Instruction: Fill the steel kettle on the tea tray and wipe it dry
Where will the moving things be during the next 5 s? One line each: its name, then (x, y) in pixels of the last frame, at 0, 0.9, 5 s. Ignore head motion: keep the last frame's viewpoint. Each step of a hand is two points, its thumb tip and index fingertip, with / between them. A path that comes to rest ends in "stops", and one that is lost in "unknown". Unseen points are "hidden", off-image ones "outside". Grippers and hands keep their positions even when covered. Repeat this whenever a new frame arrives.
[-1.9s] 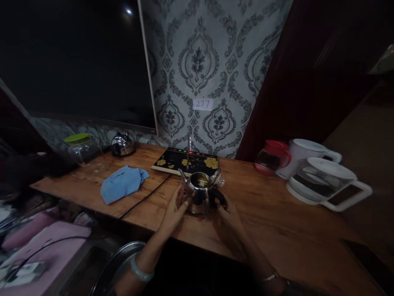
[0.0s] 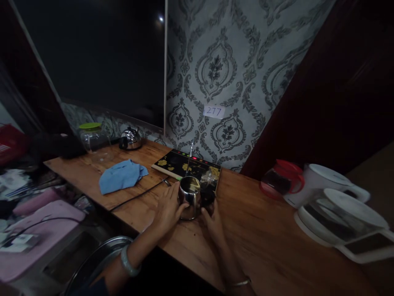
left hand: (186, 202)/(181, 181) (180, 206)/(179, 186) (182, 153)/(183, 156)

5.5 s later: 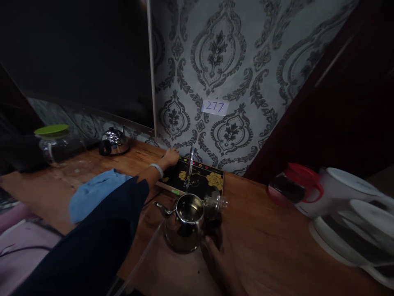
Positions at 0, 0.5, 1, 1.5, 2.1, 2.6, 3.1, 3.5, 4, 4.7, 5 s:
left hand: (177, 159)/(178, 160) (161, 172)/(165, 169) (162, 211)/(164, 208) (157, 220)/(153, 207) (172, 250)/(167, 230) (172, 250)/(168, 226) stops

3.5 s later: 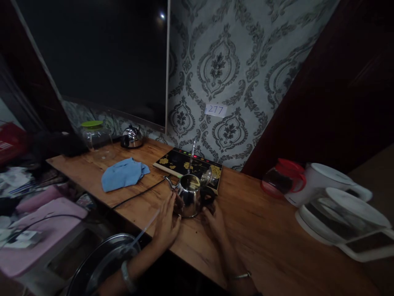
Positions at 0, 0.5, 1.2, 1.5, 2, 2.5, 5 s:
right hand: (204, 206)/(206, 194) (205, 206)/(207, 194) (207, 205)/(209, 194) (206, 205)/(208, 194) (206, 205)/(208, 194) (206, 205)/(208, 194) (213, 204)/(214, 196)

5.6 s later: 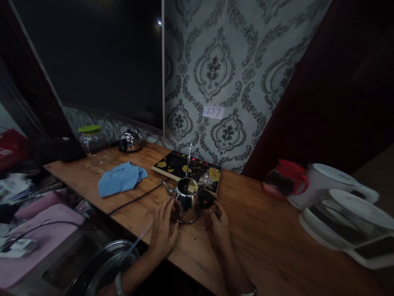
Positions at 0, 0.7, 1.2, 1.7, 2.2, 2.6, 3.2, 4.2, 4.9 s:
left hand: (173, 221)/(173, 200) (174, 220)/(171, 199) (174, 221)/(171, 199) (173, 221)/(172, 200) (174, 221)/(173, 201) (174, 221)/(170, 199) (173, 220)/(169, 200) (180, 221)/(179, 227) (179, 217)/(179, 222)

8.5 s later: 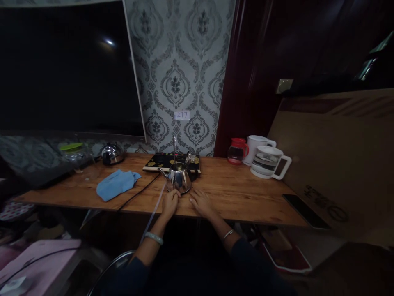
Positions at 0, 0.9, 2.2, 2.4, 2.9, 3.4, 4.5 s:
left hand: (176, 196)/(180, 198) (177, 194)/(181, 194) (178, 191)/(178, 198) (178, 191)/(178, 199) (179, 193)/(180, 196) (180, 193)/(181, 196) (190, 198)/(192, 196)
right hand: (190, 199)/(189, 193) (190, 198)/(189, 192) (193, 198)/(191, 193) (194, 198)/(191, 194) (205, 191)/(202, 192) (205, 192)/(202, 195) (210, 199)/(207, 202)

